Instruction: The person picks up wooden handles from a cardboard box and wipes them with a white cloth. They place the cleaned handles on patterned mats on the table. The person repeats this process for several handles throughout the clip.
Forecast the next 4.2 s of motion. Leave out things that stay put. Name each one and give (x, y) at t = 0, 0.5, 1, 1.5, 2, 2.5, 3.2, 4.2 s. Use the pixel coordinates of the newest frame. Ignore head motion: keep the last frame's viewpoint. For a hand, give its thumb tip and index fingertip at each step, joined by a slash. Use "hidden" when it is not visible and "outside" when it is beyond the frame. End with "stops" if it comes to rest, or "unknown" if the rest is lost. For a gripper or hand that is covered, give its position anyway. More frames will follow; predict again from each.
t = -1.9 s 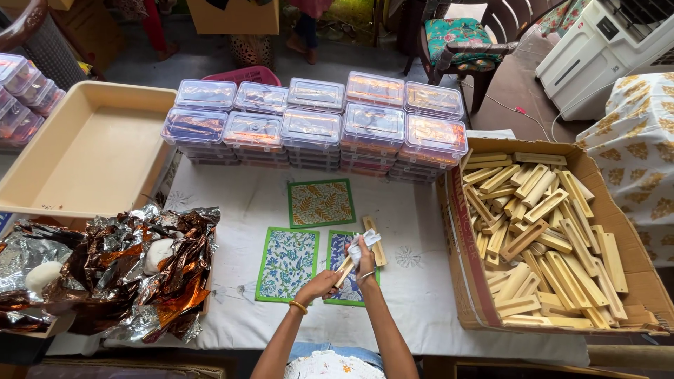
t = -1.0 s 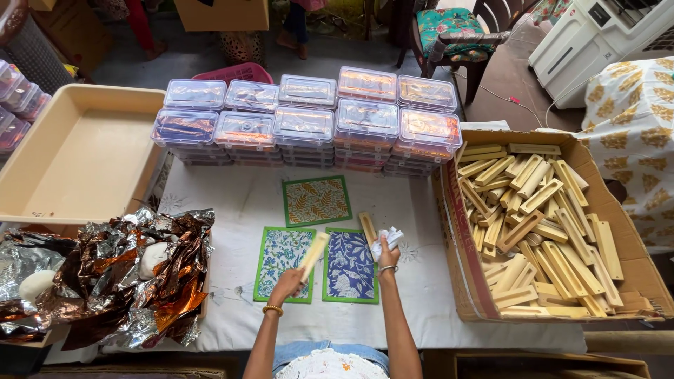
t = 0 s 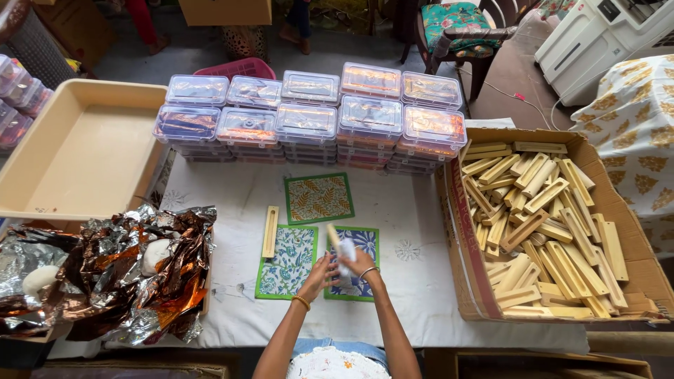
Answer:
white cloth: (345, 253) (362, 241) (339, 250) (351, 243) (324, 258) (332, 253) (333, 254) (324, 264)
left hand: (327, 253)/(335, 255) (335, 266)/(332, 251) (326, 266)/(323, 250) (324, 266)/(322, 249) (325, 266)/(322, 250) (315, 253)/(323, 250) (316, 254)/(324, 252) (319, 259)/(324, 253)
right hand: (338, 258)/(343, 253) (358, 245)/(367, 235) (343, 253)/(337, 250) (357, 248)/(352, 242) (332, 260)/(326, 256) (331, 258)/(333, 253) (334, 254)/(335, 253) (328, 265)/(326, 261)

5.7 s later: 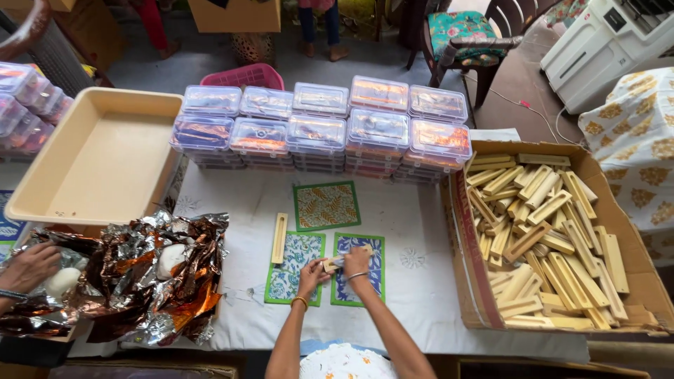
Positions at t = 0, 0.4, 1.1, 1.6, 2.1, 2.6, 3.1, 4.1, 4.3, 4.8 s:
white cloth: (341, 260) (348, 258) (356, 255) (328, 252) (355, 243) (355, 245) (327, 258) (343, 251) (363, 240) (334, 255)
right hand: (346, 259)/(347, 259) (352, 259)/(349, 254) (362, 257)/(360, 250) (334, 266)/(332, 246) (361, 260)/(354, 237) (359, 260)/(342, 245) (334, 275)/(323, 253) (335, 276)/(337, 248) (349, 260)/(360, 233) (329, 277)/(330, 251)

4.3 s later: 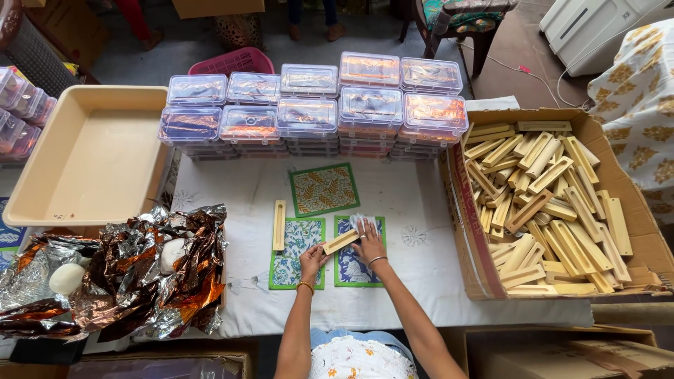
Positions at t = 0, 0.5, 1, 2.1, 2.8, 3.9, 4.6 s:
slotted wooden handle: (345, 239) (347, 239) (350, 245) (335, 220) (340, 221) (368, 244) (366, 241)
white cloth: (362, 223) (334, 241) (362, 231) (347, 229) (349, 231) (364, 241) (366, 235)
left hand: (321, 243)/(326, 240) (321, 244)/(325, 242) (342, 262)/(337, 246) (338, 237)/(333, 238) (341, 238)/(339, 240) (364, 261)/(357, 259) (350, 245)/(358, 257)
right hand: (350, 244)/(359, 217) (331, 263)/(330, 238) (361, 243)/(365, 227) (362, 230)/(347, 228) (375, 230)/(349, 228) (366, 226)/(366, 235) (357, 226)/(360, 237)

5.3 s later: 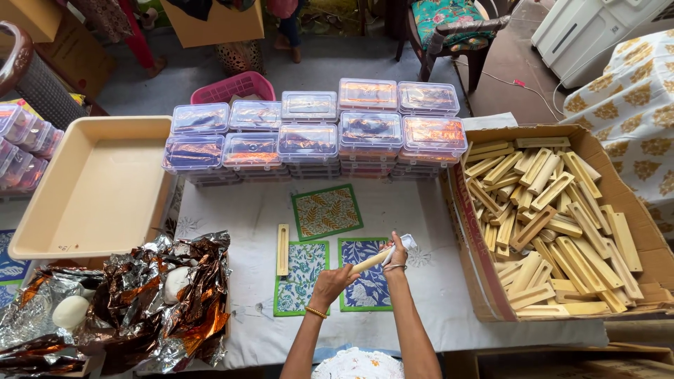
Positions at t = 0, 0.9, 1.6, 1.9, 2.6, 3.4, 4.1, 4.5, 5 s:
slotted wooden handle: (374, 260) (364, 249) (369, 256) (369, 252) (360, 260) (350, 254) (339, 248) (362, 262) (346, 249)
white cloth: (401, 245) (369, 237) (373, 240) (368, 244) (364, 247) (350, 248) (338, 250) (382, 239) (345, 250)
left hand: (360, 276)/(349, 272) (348, 264)/(352, 271) (354, 265)/(360, 276) (356, 263)/(365, 277) (353, 271)/(351, 286) (342, 266)/(343, 283) (336, 266)/(344, 277) (348, 274)/(350, 285) (339, 269)/(345, 277)
right hand: (395, 231)/(394, 242) (357, 236)/(358, 239) (379, 231)/(369, 227) (391, 233)/(369, 224) (362, 238)/(361, 238) (345, 247)/(347, 243) (333, 250)/(335, 247) (379, 235)/(378, 235) (339, 249)/(340, 245)

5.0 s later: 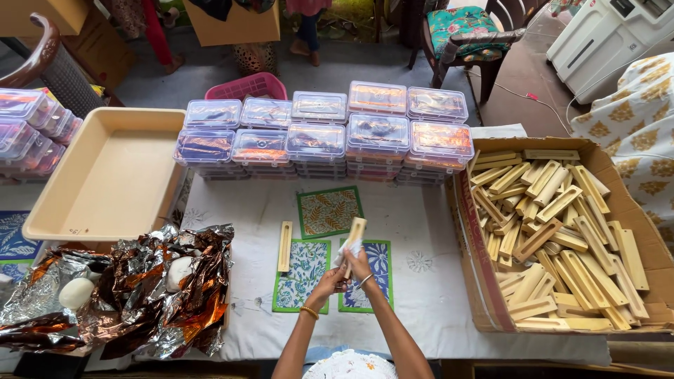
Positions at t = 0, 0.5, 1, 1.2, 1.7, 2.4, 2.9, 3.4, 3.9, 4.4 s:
slotted wooden handle: (352, 247) (360, 249) (362, 265) (362, 258) (361, 259) (364, 266) (353, 241) (347, 282) (341, 281) (343, 287)
white cloth: (351, 248) (360, 245) (381, 239) (370, 243) (370, 244) (390, 240) (353, 253) (358, 281) (359, 284) (345, 286)
left hand: (344, 266)/(349, 275) (345, 268)/(352, 277) (348, 275)/(350, 288) (346, 271)/(349, 284) (348, 273)/(350, 286) (348, 278)/(350, 291) (341, 265)/(329, 264) (348, 290)/(338, 275) (340, 284)/(335, 272) (350, 298)/(336, 289)
right hand: (345, 246)/(346, 243) (357, 241)/(356, 239) (378, 236)/(379, 235) (364, 241)/(364, 239) (365, 240)/(365, 240) (387, 234)/(385, 230) (346, 250)/(345, 250) (361, 300)/(364, 281) (355, 305)/(359, 296) (345, 297)/(344, 279)

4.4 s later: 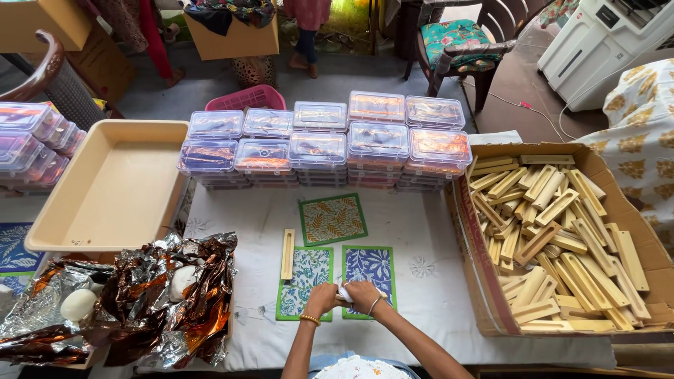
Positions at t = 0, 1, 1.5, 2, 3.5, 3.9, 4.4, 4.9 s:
slotted wooden handle: (342, 294) (340, 279) (356, 278) (354, 261) (361, 270) (358, 261) (358, 259) (360, 265)
white cloth: (344, 293) (362, 269) (371, 248) (363, 254) (367, 246) (357, 263) (362, 254) (358, 261)
left hand: (349, 305)/(335, 296) (343, 288)/(329, 281) (358, 290)/(352, 296) (351, 268)/(356, 289) (363, 290)/(354, 292) (354, 285)/(348, 283) (351, 269)/(363, 289) (364, 290)/(353, 304)
right hand: (344, 304)/(343, 285) (354, 278)/(355, 276) (372, 246)/(375, 240) (358, 261)/(357, 263) (364, 239)/(362, 243) (351, 255)/(350, 258) (363, 243)/(352, 252) (348, 253)/(357, 254)

